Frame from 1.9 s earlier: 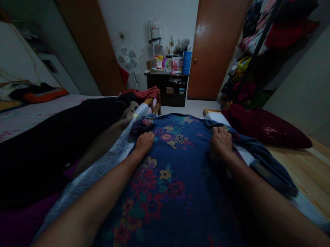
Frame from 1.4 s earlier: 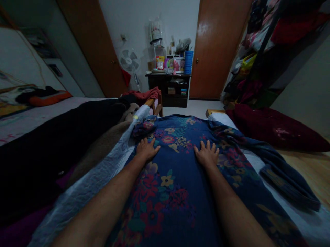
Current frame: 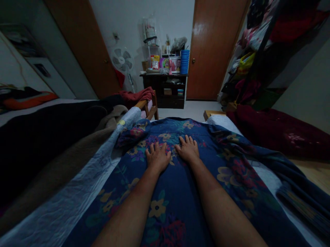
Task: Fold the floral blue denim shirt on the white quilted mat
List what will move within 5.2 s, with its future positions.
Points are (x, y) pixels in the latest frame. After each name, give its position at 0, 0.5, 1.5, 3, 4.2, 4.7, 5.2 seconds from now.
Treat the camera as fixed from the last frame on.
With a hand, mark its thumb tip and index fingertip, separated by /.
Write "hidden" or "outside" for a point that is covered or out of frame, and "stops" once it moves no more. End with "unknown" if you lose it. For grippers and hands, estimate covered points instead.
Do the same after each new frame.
floral blue denim shirt: (176, 175) (177, 170) (174, 171) (183, 167) stops
left hand: (170, 152)/(165, 143) (141, 133)/(139, 129) (141, 133)/(141, 131) (173, 137)/(171, 132) (187, 141)/(183, 133) (187, 141)/(183, 133) unknown

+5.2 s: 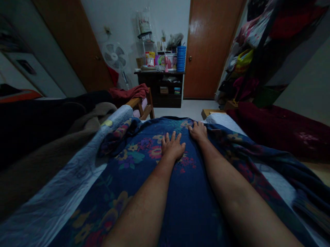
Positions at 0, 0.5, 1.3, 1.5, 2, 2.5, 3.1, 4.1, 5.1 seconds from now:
right hand: (188, 126)/(192, 122) (183, 126)/(188, 121) (186, 128)/(186, 123) (187, 127)/(193, 123) (185, 129)/(188, 125) unknown

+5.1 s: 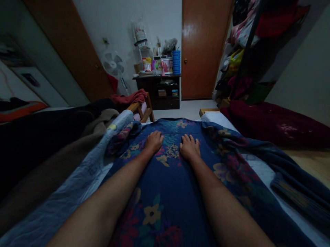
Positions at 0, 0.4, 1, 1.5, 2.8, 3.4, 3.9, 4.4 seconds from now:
left hand: (162, 136)/(161, 134) (159, 150)/(158, 146) (165, 185)/(167, 173) (156, 213)/(155, 191) outside outside outside outside
right hand: (181, 144)/(182, 137) (182, 143)/(188, 136) (186, 161)/(189, 150) (194, 184)/(198, 169) outside/(189, 240) outside outside outside

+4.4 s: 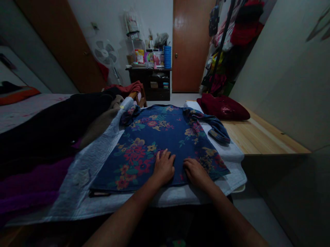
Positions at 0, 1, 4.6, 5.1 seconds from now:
floral blue denim shirt: (163, 141) (163, 143) (152, 144) (151, 143)
left hand: (173, 167)/(175, 157) (183, 172)/(183, 158) (175, 138)/(173, 131) (172, 138)/(175, 134)
right hand: (186, 169)/(181, 166) (220, 137)/(230, 134) (185, 172)/(176, 165) (177, 182)/(172, 171)

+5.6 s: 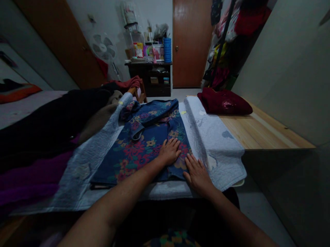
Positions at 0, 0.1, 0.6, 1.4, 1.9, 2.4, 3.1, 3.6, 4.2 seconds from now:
left hand: (182, 151)/(182, 142) (181, 151)/(181, 142) (178, 173)/(182, 159) (158, 138)/(158, 131) (138, 127)/(138, 124) unknown
right hand: (184, 173)/(184, 159) (185, 176)/(184, 161) (193, 170)/(187, 168) (175, 132)/(176, 129) (167, 129)/(169, 124) (173, 119)/(171, 119) (168, 121)/(171, 115) (170, 118)/(170, 117) (173, 111)/(173, 109)

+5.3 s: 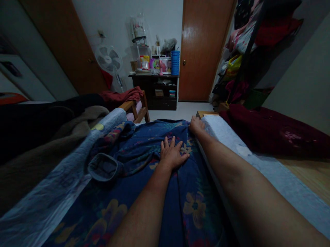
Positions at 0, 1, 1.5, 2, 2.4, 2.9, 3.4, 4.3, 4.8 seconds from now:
left hand: (189, 155)/(182, 142) (181, 149)/(178, 141) (179, 150)/(176, 141) (179, 150)/(176, 141) (178, 151)/(176, 141) (178, 150)/(177, 141) (178, 151)/(177, 142) (177, 150)/(177, 142) (172, 151)/(177, 146)
right hand: (192, 123)/(193, 120) (182, 131)/(185, 128) (182, 139)/(187, 132) (183, 143)/(189, 135) (184, 159)/(190, 148) (188, 140)/(191, 137) (193, 135)/(194, 135) (181, 140)/(185, 134) (184, 162)/(186, 149)

